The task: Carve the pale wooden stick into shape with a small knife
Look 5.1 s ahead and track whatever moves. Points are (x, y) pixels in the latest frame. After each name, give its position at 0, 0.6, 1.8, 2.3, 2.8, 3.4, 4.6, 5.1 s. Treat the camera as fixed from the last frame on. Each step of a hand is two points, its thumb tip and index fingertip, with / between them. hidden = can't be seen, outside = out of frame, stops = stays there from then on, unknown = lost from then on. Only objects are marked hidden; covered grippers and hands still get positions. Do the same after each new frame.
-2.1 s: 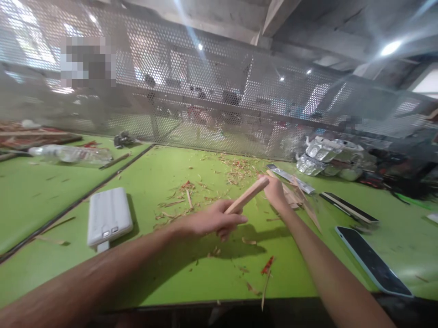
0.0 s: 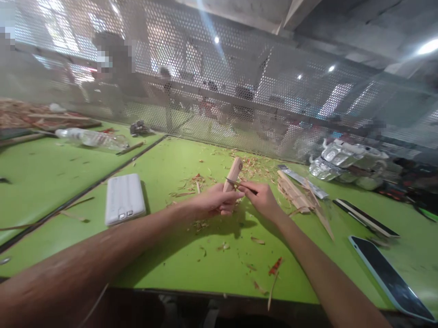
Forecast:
pale wooden stick: (231, 179) (233, 182) (232, 181) (232, 182) (234, 188) (245, 195) (239, 185) (250, 194)
small carving knife: (241, 185) (243, 183) (268, 177) (240, 186) (251, 180) hidden (258, 175) (280, 177)
left hand: (244, 196)/(241, 194) (245, 201)/(239, 196) (241, 199)/(232, 195) (246, 202)/(240, 197) (247, 210)/(236, 204) (248, 223)/(238, 212) (243, 204)/(236, 201) (246, 215)/(239, 209)
right hand: (239, 188)/(232, 187) (241, 184)/(237, 182) (263, 175)/(259, 176) (238, 187)/(234, 188) (249, 181)/(246, 180) unknown

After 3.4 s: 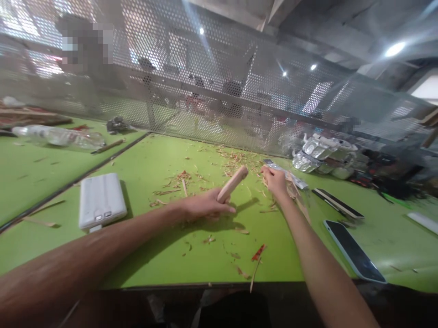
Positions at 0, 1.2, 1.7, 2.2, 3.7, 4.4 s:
pale wooden stick: (230, 187) (224, 178) (234, 186) (220, 179) stops
small carving knife: hidden (243, 168) (265, 168) (248, 168) (229, 179) (228, 177)
left hand: (233, 212)/(223, 204) (228, 196)/(222, 194) (231, 205)/(224, 201) (229, 196)/(219, 192) (229, 190)/(220, 189) (226, 193)/(220, 191)

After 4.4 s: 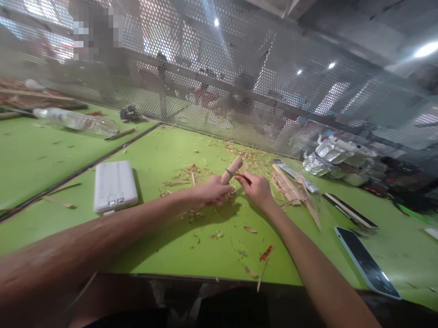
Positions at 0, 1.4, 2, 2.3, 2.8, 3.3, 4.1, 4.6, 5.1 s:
pale wooden stick: (229, 174) (229, 172) (243, 182) (231, 173) (230, 175) (238, 181) (231, 173) (236, 177) (228, 170)
small carving knife: (238, 175) (238, 179) (280, 168) (260, 169) (241, 175) (277, 166) (240, 176) (271, 167) (238, 174)
left hand: (236, 191)/(230, 189) (233, 188)/(231, 188) (239, 198)/(236, 199) (234, 189)/(230, 189) (232, 190)/(229, 190) (241, 201)/(235, 199) (231, 189)/(229, 190) (235, 193)/(231, 193) (230, 188)/(228, 185)
right hand: (237, 175)/(241, 184) (234, 179)/(238, 189) (275, 163)/(277, 179) (256, 166)/(258, 179) (239, 175)/(240, 183) (273, 162)/(276, 178) (235, 177)/(238, 187) (267, 162)/(267, 176) (233, 175)/(235, 186)

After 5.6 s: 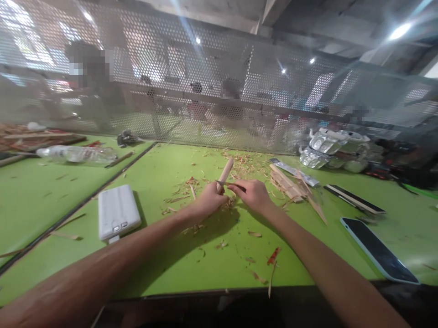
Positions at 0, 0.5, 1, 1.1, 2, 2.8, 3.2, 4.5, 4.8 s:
pale wooden stick: (223, 177) (223, 180) (233, 186) (237, 187) (223, 182) (230, 187) (224, 179) (239, 190) (227, 177)
small carving knife: (231, 185) (232, 184) (258, 172) (265, 170) (232, 187) (260, 171) (232, 186) (271, 170) (250, 170)
left hand: (227, 199)/(225, 195) (225, 200)/(222, 195) (233, 207)/(227, 203) (234, 209)/(229, 204) (232, 201)/(226, 197) (237, 207)/(231, 204) (235, 195)/(231, 195) (246, 214)/(233, 208) (236, 189)/(229, 192)
right hand: (228, 186)/(232, 191) (230, 185)/(233, 188) (251, 171)/(254, 179) (258, 169)/(261, 179) (227, 188)/(231, 195) (254, 166)/(260, 180) (227, 186)/(231, 196) (263, 167)/(268, 180) (248, 166)/(248, 178)

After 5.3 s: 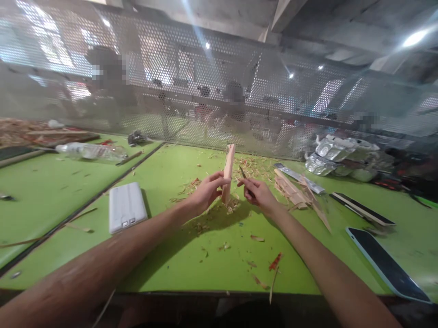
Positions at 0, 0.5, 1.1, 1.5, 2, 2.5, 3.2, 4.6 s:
pale wooden stick: (228, 173) (224, 179) (233, 202) (235, 189) (228, 184) (228, 183) (230, 184) (224, 180)
small carving knife: (244, 177) (243, 179) (256, 172) (258, 169) (237, 182) (239, 182) (254, 178) (237, 184)
left hand: (230, 181)/(229, 180) (238, 191)/(235, 187) (239, 193)/(238, 202) (245, 209)/(236, 203) (240, 192)/(232, 191) (236, 200)/(232, 188) (237, 200)/(232, 190) (231, 196)/(229, 186)
right hand: (242, 179)/(240, 187) (241, 182)/(238, 192) (249, 180)/(250, 184) (253, 171)/(248, 171) (237, 185)/(232, 185) (240, 185)/(234, 182) (248, 179)/(243, 179) (236, 183)/(232, 185)

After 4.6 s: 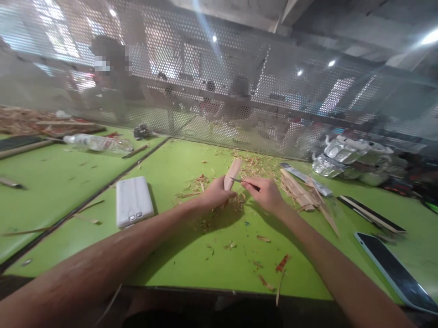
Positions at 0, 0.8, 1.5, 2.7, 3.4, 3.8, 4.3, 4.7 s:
pale wooden stick: (231, 178) (233, 179) (231, 182) (241, 188) (236, 181) (232, 176) (235, 182) (251, 198)
small carving knife: (244, 182) (243, 184) (246, 183) (257, 174) (265, 172) (240, 190) (243, 187) (269, 177)
left hand: (238, 194)/(235, 184) (238, 197)/(236, 184) (244, 197)/(236, 187) (246, 212)/(243, 194) (246, 200)/(239, 188) (243, 196)/(236, 186) (243, 201)/(240, 189) (252, 223)/(249, 211)
right hand: (243, 181)/(239, 183) (245, 184)/(241, 184) (244, 185)/(240, 188) (257, 175)/(253, 176) (259, 171)/(255, 177) (239, 192)/(235, 193) (242, 189)/(238, 191) (262, 172)/(259, 177)

